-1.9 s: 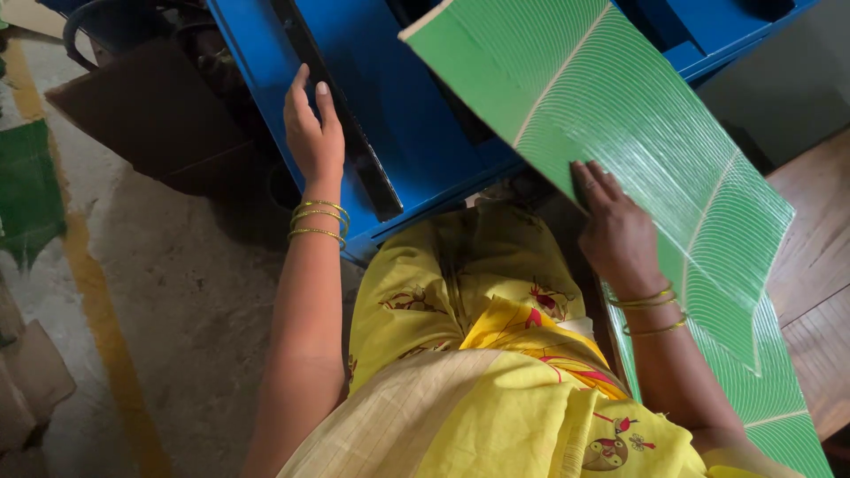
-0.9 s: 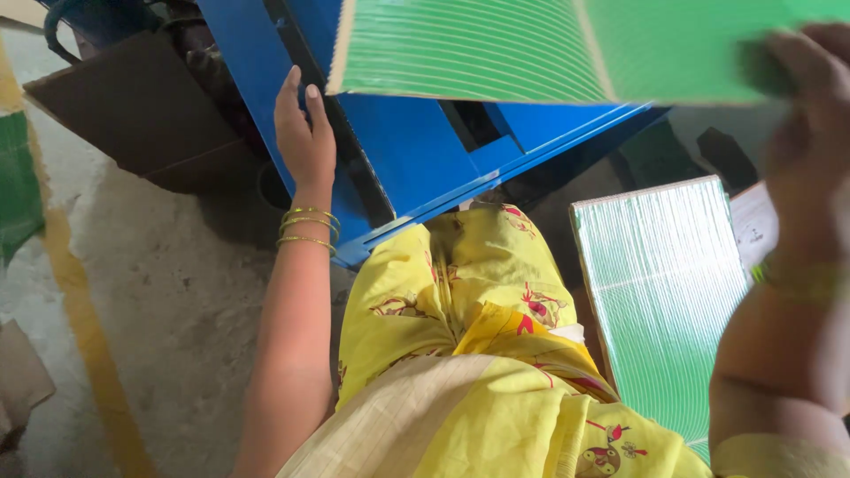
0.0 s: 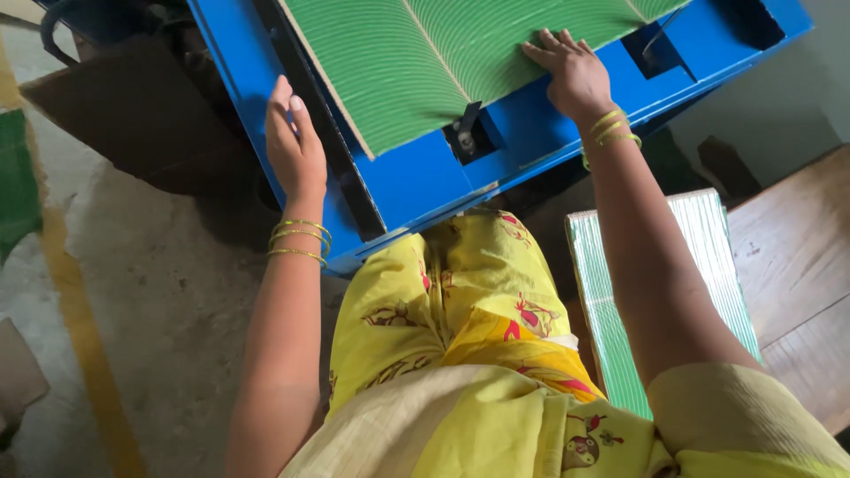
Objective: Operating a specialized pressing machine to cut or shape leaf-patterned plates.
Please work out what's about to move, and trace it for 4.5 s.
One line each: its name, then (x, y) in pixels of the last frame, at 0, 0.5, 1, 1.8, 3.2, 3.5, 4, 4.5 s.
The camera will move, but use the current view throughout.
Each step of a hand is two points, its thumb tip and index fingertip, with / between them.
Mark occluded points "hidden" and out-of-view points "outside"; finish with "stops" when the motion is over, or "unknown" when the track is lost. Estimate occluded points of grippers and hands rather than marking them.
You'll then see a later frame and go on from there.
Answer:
green leaf-patterned sheet: (491, 33) (432, 126) (432, 126) hidden hidden hidden hidden hidden
green leaf-patterned sheet: (704, 292) (704, 292) (704, 292) (734, 319) (571, 170) (589, 177) (710, 188) (470, 8)
left hand: (294, 97)/(283, 76) (265, 86)/(250, 70) (265, 76)/(273, 68) (287, 75)/(273, 46) (294, 99)/(285, 82) stops
right hand: (558, 79)/(524, 41) (566, 246)/(592, 197) (589, 311)/(632, 270) (671, 277)/(668, 268) (525, 215)/(530, 163) (553, 236)/(593, 179) (779, 226)/(774, 185) (620, 0)/outside

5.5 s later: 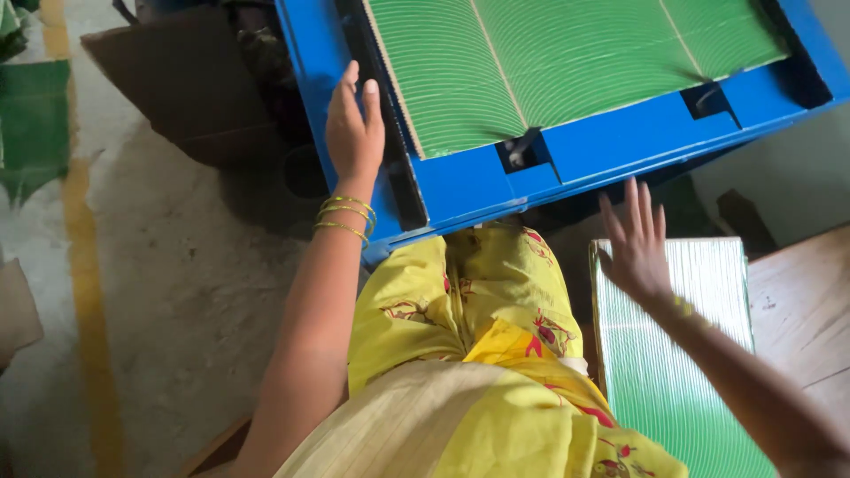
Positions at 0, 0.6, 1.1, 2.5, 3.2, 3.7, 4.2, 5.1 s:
green leaf-patterned sheet: (671, 372) (671, 372) (701, 383) (643, 189) (651, 192) (796, 133) (649, 27) (540, 109)
right hand: (597, 244)/(608, 195) (584, 333)/(630, 300) (611, 317)/(630, 297) (545, 261)/(584, 200) (572, 249)/(606, 197) (818, 243)/(801, 206) (693, 80)/(660, 45) (597, 144)/(585, 103)

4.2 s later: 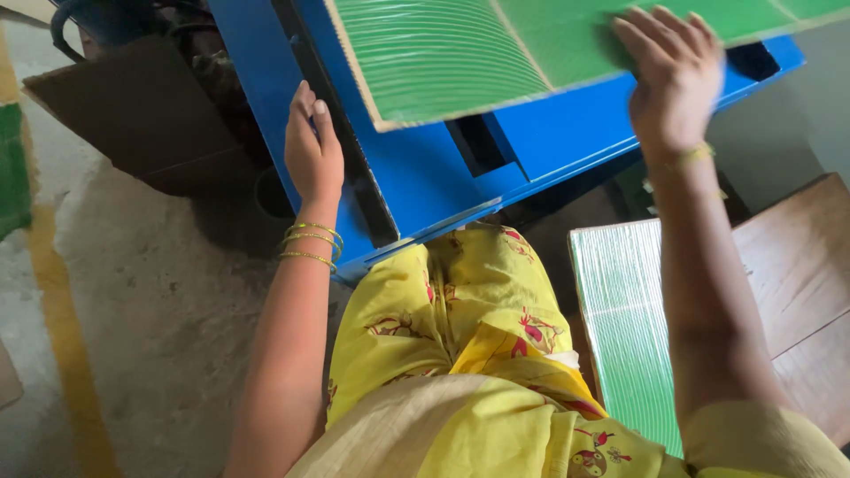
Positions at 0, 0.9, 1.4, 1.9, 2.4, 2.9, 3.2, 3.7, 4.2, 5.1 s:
green leaf-patterned sheet: (571, 33) (493, 109) (470, 114) (470, 114) (470, 114) hidden hidden hidden hidden hidden
green leaf-patterned sheet: (635, 339) (635, 339) (635, 339) (635, 339) (787, 215) (631, 169) (622, 175) (621, 176) (684, 179) (663, 130)
left hand: (319, 100)/(304, 82) (315, 97)/(297, 73) (316, 86)/(297, 57) (331, 84)/(315, 57) (335, 91)/(317, 68) (337, 96)/(320, 76) (345, 100)/(326, 80) (346, 104)/(328, 86) stops
right hand: (659, 59)/(620, 27) (573, 131)/(556, 90) (589, 321)/(637, 275) (606, 316)/(626, 281) (756, 223)/(759, 207) (521, 237)/(588, 177) (543, 229)/(587, 183) (539, 226)/(575, 177) (648, 242)/(649, 188) (788, 187)/(760, 140)

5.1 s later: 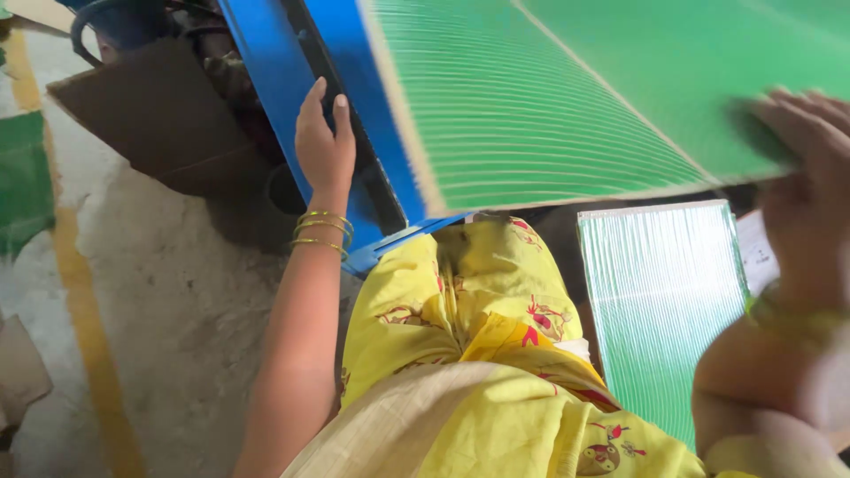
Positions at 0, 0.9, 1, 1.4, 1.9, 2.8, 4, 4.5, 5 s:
green leaf-patterned sheet: (651, 86) (512, 53) (490, 87) (414, 102) (414, 102) hidden hidden hidden hidden
green leaf-patterned sheet: (657, 319) (657, 319) (657, 319) (657, 319) (657, 319) (698, 207) (631, 152) (627, 148) (707, 133)
left hand: (340, 99)/(321, 82) (339, 92)/(311, 70) (338, 90)/(313, 68) (316, 78)/(304, 53) (330, 78)/(323, 59) (337, 85)/(331, 74) (344, 99)/(335, 87) stops
right hand: (788, 165)/(758, 117) (542, 103)/(524, 67) (553, 123)/(538, 87) (569, 272)/(626, 238) (587, 301)/(621, 263) (601, 166)/(672, 109) (556, 196)/(591, 137) (556, 204)/(586, 140) (701, 204)/(710, 156)

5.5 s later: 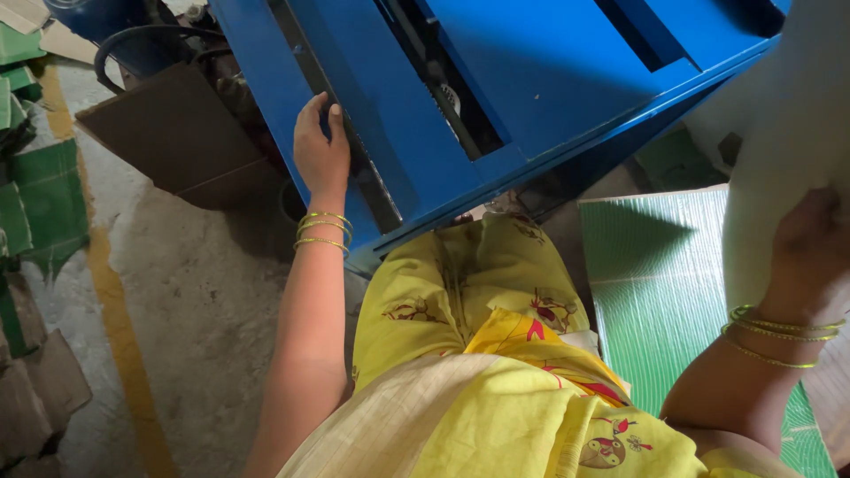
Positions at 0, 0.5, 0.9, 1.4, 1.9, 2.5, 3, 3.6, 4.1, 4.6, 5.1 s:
green leaf-patterned sheet: (797, 146) (796, 127) (784, 118) (792, 117) (793, 118) (787, 119) (774, 117) (760, 117) (766, 112) (770, 107) (734, 94)
right hand: (824, 197)/(811, 175) (813, 196)/(796, 180) (814, 197)/(797, 178) (804, 187)/(816, 171) (800, 186)/(811, 174) (799, 176)/(815, 149) (788, 178)/(803, 146) (776, 178)/(796, 144) (778, 179)/(800, 144) (780, 180)/(796, 142) (770, 165)/(763, 121)

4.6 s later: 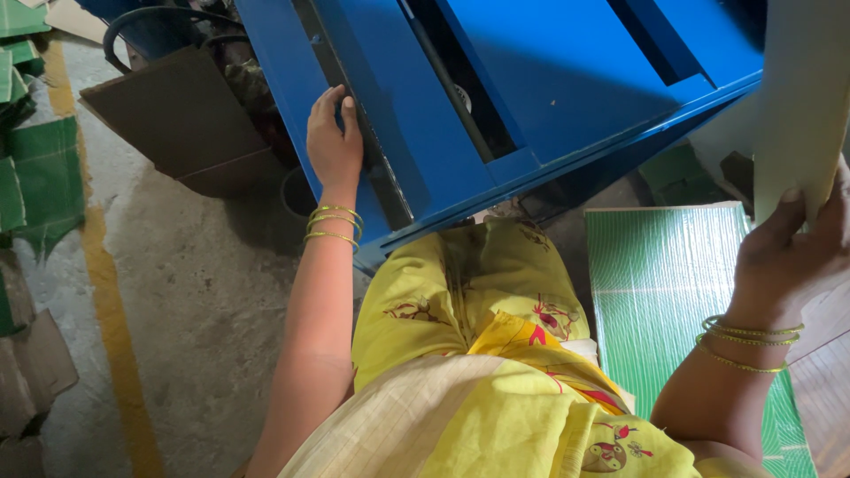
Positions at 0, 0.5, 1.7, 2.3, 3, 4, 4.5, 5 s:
green leaf-patterned sheet: (804, 119) (771, 103) (521, 34) (509, 30) (509, 30) hidden hidden hidden
left hand: (347, 97)/(341, 89) (349, 97)/(343, 89) (336, 84)/(325, 67) (341, 85)/(329, 70) stops
right hand: (800, 195)/(821, 158) (793, 179)/(790, 134) (565, 101)/(547, 56) (513, 259)/(509, 230) (519, 228)/(523, 221) (505, 208)/(502, 193) (568, 237)/(583, 217) (598, 336)/(636, 309)

